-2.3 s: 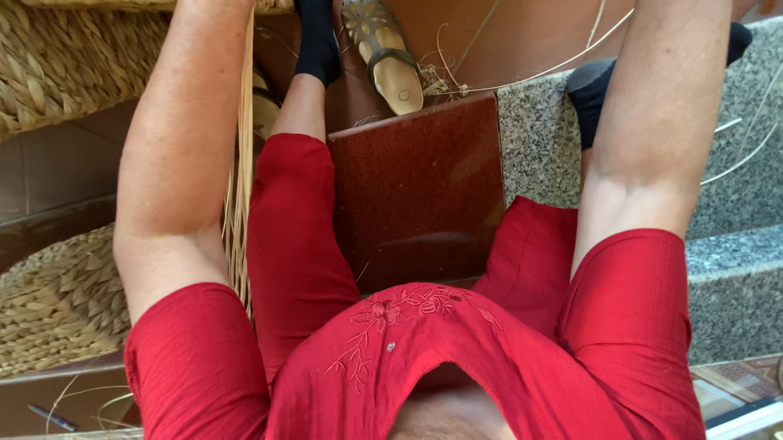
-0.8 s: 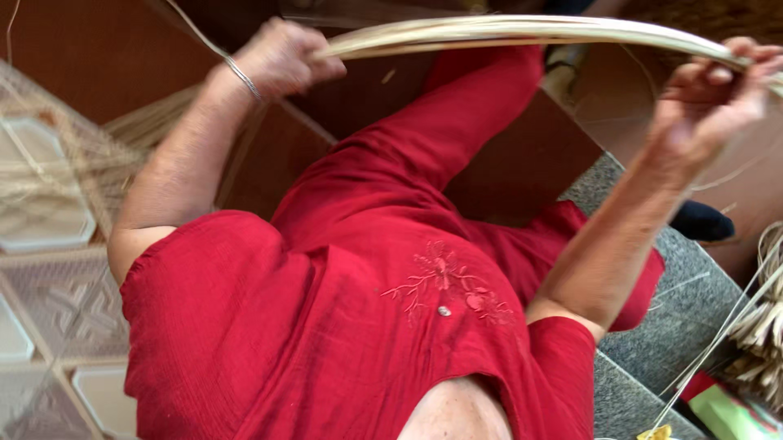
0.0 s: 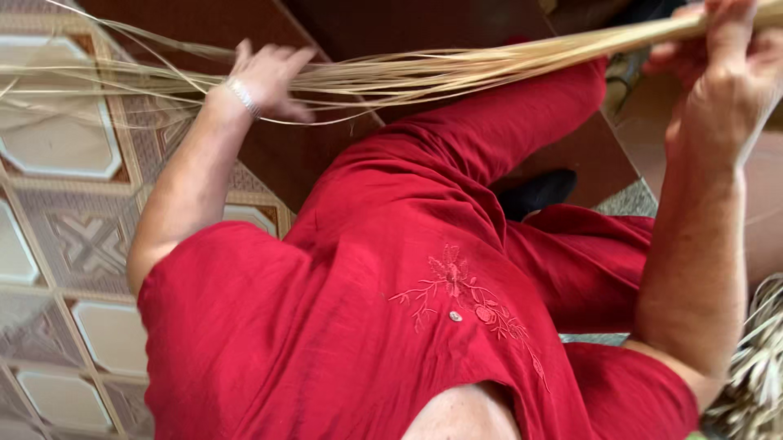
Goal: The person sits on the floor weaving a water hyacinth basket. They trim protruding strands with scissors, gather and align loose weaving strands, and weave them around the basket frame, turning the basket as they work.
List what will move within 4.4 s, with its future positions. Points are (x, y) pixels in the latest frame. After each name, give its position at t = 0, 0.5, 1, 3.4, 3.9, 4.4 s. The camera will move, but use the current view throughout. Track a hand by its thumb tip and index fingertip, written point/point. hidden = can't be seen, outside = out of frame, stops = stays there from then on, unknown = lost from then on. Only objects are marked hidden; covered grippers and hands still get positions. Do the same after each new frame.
bundle of long pale weaving strands: (453, 71) (448, 19) (455, 29) (511, 43) (511, 41) (531, 22)
left hand: (307, 117)/(307, 45) outside outside (503, 55)/(494, 57) (510, 51)/(497, 46) (523, 29)/(518, 39)
right hand: (745, 19)/(705, 31) outside outside unknown

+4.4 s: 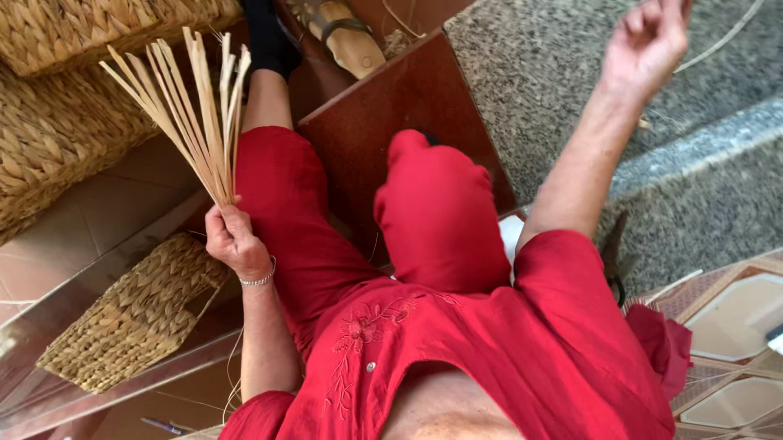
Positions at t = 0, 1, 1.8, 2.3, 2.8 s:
bundle of long pale weaving strands: (221, 196) (258, 217) (279, 236) (252, 274) (287, 299)
single flat pale strand: (728, 37) (259, 145) hidden hidden hidden
left hand: (225, 206)/(237, 200) (262, 183)/(277, 179) (289, 190)/(286, 166) (274, 271)/(245, 263) (314, 304)/(265, 277)
right hand: outside (257, 110)/(253, 74) (308, 104)/(269, 43) outside/(401, 79) (377, 72)/(394, 107)

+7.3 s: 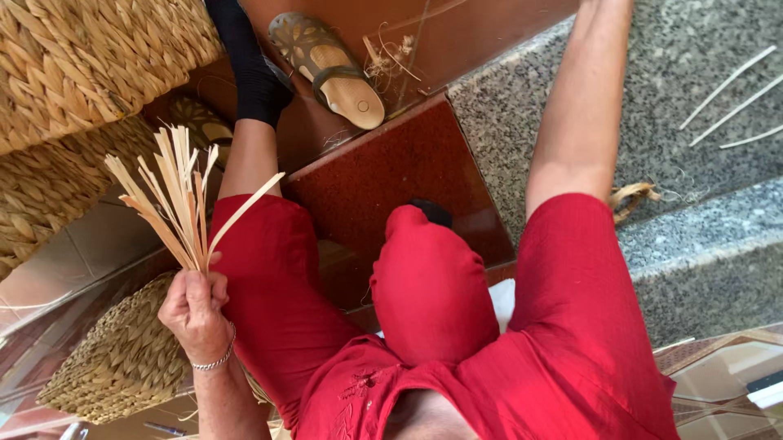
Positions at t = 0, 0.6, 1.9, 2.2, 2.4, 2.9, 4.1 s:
bundle of long pale weaving strands: (196, 259) (152, 272) (202, 370) (225, 366) (221, 353) (230, 354) (197, 407)
single thin pale strand: hidden outside (230, 291) (204, 382) (233, 301) (241, 273) (231, 281)
left hand: (192, 273)/(216, 267) (167, 249)/(181, 245) (68, 342)/(110, 322) (144, 320)/(172, 308) (177, 307)/(200, 300) (182, 298)/(205, 290) (228, 299)/(195, 290)

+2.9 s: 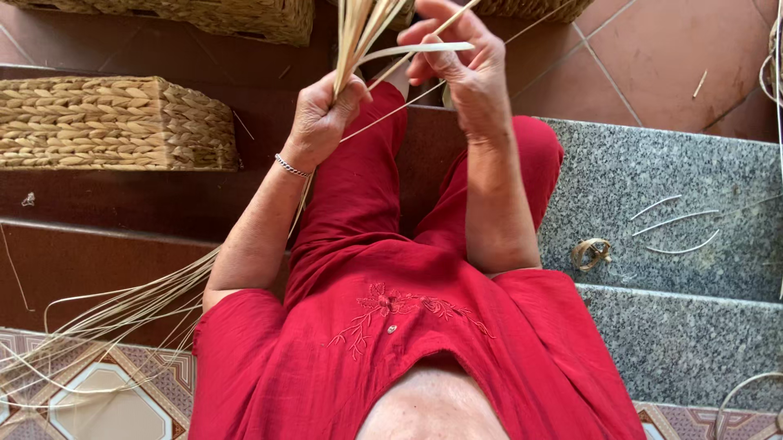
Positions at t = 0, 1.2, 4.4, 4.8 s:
bundle of long pale weaving strands: (312, 165) (258, 177) (331, 242) (329, 243)
left hand: (360, 86)/(366, 100) (379, 113)/(372, 89) unknown
right hand: (436, 35)/(428, 20) (450, 16)/(438, 24) (411, 40)/(406, 56) (408, 38)/(404, 53)

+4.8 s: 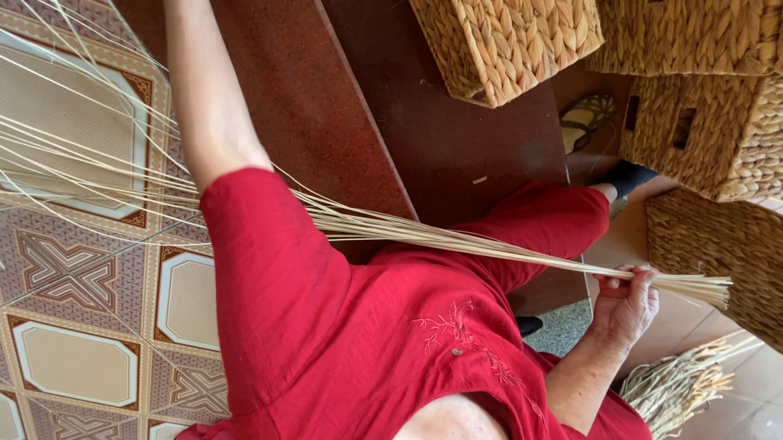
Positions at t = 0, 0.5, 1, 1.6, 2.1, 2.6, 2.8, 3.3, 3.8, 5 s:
bundle of long pale weaving strands: (410, 233) (448, 239) (543, 265) (507, 285) (478, 271) (486, 261) (492, 262) (494, 270) (486, 273) (512, 252)
thin pale tying strand: hidden (551, 129) (570, 287) (603, 280) (630, 275) (632, 277) (613, 282) (598, 293) (593, 294) (591, 289)
right hand: (656, 271)/(639, 266) (689, 272)/(662, 272) (700, 294)/(676, 284) (680, 342)/(683, 308) (621, 290)/(623, 280) (639, 320)/(643, 320) (691, 363)/(697, 374) (678, 346)/(706, 370) (671, 338)/(668, 345) (614, 301)/(614, 300)

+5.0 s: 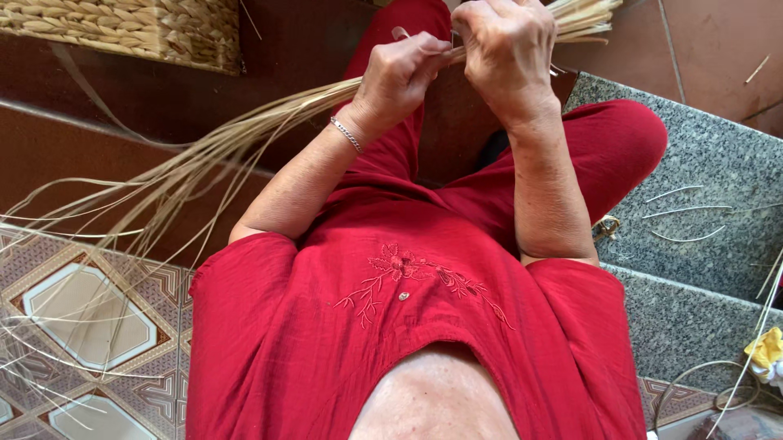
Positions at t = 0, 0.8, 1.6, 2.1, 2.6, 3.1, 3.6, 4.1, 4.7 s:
bundle of long pale weaving strands: (300, 105) (292, 110) (273, 126) (291, 106) (291, 120) (300, 117) (310, 109) (321, 123) (362, 66)
thin pale tying strand: (434, 46) outside outside outside outside outside (410, 1) (371, 21) outside
left hand: (446, 56)/(446, 47) outside outside outside outside outside/(409, 12) outside (408, 33)/(415, 23) outside
right hand: (466, 27)/(462, 27) outside outside outside outside (421, 9)/outside (420, 23)/(424, 20) (412, 46)/(414, 62) (379, 22)/outside

